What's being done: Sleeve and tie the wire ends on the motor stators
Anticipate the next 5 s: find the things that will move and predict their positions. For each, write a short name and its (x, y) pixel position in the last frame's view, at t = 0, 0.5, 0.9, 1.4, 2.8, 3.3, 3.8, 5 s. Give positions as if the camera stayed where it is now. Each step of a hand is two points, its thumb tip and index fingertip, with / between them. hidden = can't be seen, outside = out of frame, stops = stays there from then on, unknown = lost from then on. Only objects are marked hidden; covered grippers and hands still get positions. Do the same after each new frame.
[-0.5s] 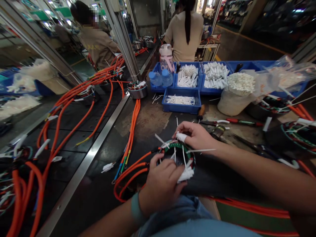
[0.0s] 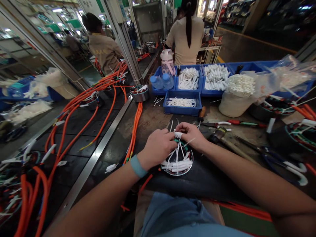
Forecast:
white cable tie: (187, 144) (176, 140) (177, 138) (186, 141) (193, 138) (193, 138) (193, 138) hidden
blue-handled scissors: (271, 156) (271, 156) (271, 156) (271, 156) hidden hidden (244, 192) (208, 147)
left hand: (175, 146)/(175, 148) (173, 140)/(171, 147) (173, 134)/(172, 135) (172, 139)/(171, 138) (184, 184)/(178, 166) (182, 183)/(178, 167) (186, 158)/(187, 153) (171, 130)/(170, 121)
right hand: (175, 136)/(176, 132) (175, 135)/(174, 132) (177, 137)/(174, 135) (172, 122)/(179, 127) unknown

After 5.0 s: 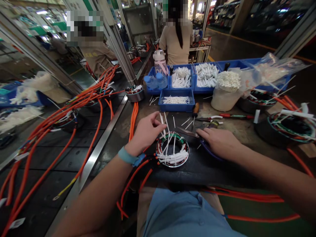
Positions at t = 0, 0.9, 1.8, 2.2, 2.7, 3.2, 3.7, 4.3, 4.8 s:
motor stator with orange cables: (173, 150) (173, 151) (173, 151) (172, 150) (172, 150) (172, 150) (166, 139) (172, 140) (178, 140)
blue-handled scissors: (201, 139) (185, 137) (196, 154) (194, 151) (216, 139) (231, 123) (234, 132) stops
bunch of white cable tie tails: (164, 124) (157, 130) (160, 148) (152, 151) (148, 135) (165, 98) hidden hidden hidden
left hand: (166, 125)/(165, 117) (157, 127)/(160, 129) (170, 147)/(168, 150) (161, 148)/(161, 152) (154, 128)/(156, 131) (166, 99)/(165, 101) (158, 217)/(156, 190) (140, 229)/(145, 224) (187, 163)/(190, 154)
right hand: (205, 139)/(198, 134) (192, 132)/(185, 131) (203, 149)/(193, 148) (201, 147)/(193, 146) (217, 141)/(211, 131) (223, 131)/(218, 119) (185, 150)/(182, 138) (196, 185)/(178, 173) (227, 179)/(229, 135)

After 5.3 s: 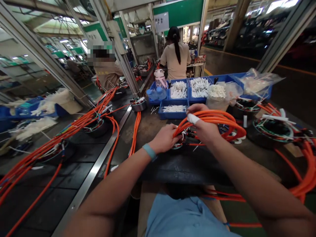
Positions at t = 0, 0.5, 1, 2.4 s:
left hand: (179, 135)/(180, 132) (175, 140)/(170, 128) (184, 150)/(180, 142) (190, 136)/(177, 137)

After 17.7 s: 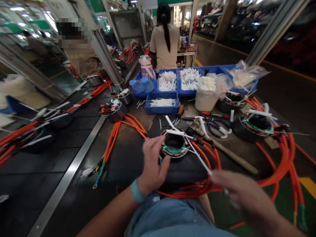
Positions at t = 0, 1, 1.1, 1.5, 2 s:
white cable tie: (200, 158) (185, 157) (182, 155) (185, 153) hidden
left hand: (167, 157)/(166, 139) (178, 149)/(184, 150) (175, 148)/(182, 149) (181, 156)/(188, 155) (179, 159)/(181, 148)
right hand: (228, 191)/(213, 178) (182, 161)/(184, 158) (182, 162)/(184, 158) (183, 161)/(187, 159) unknown

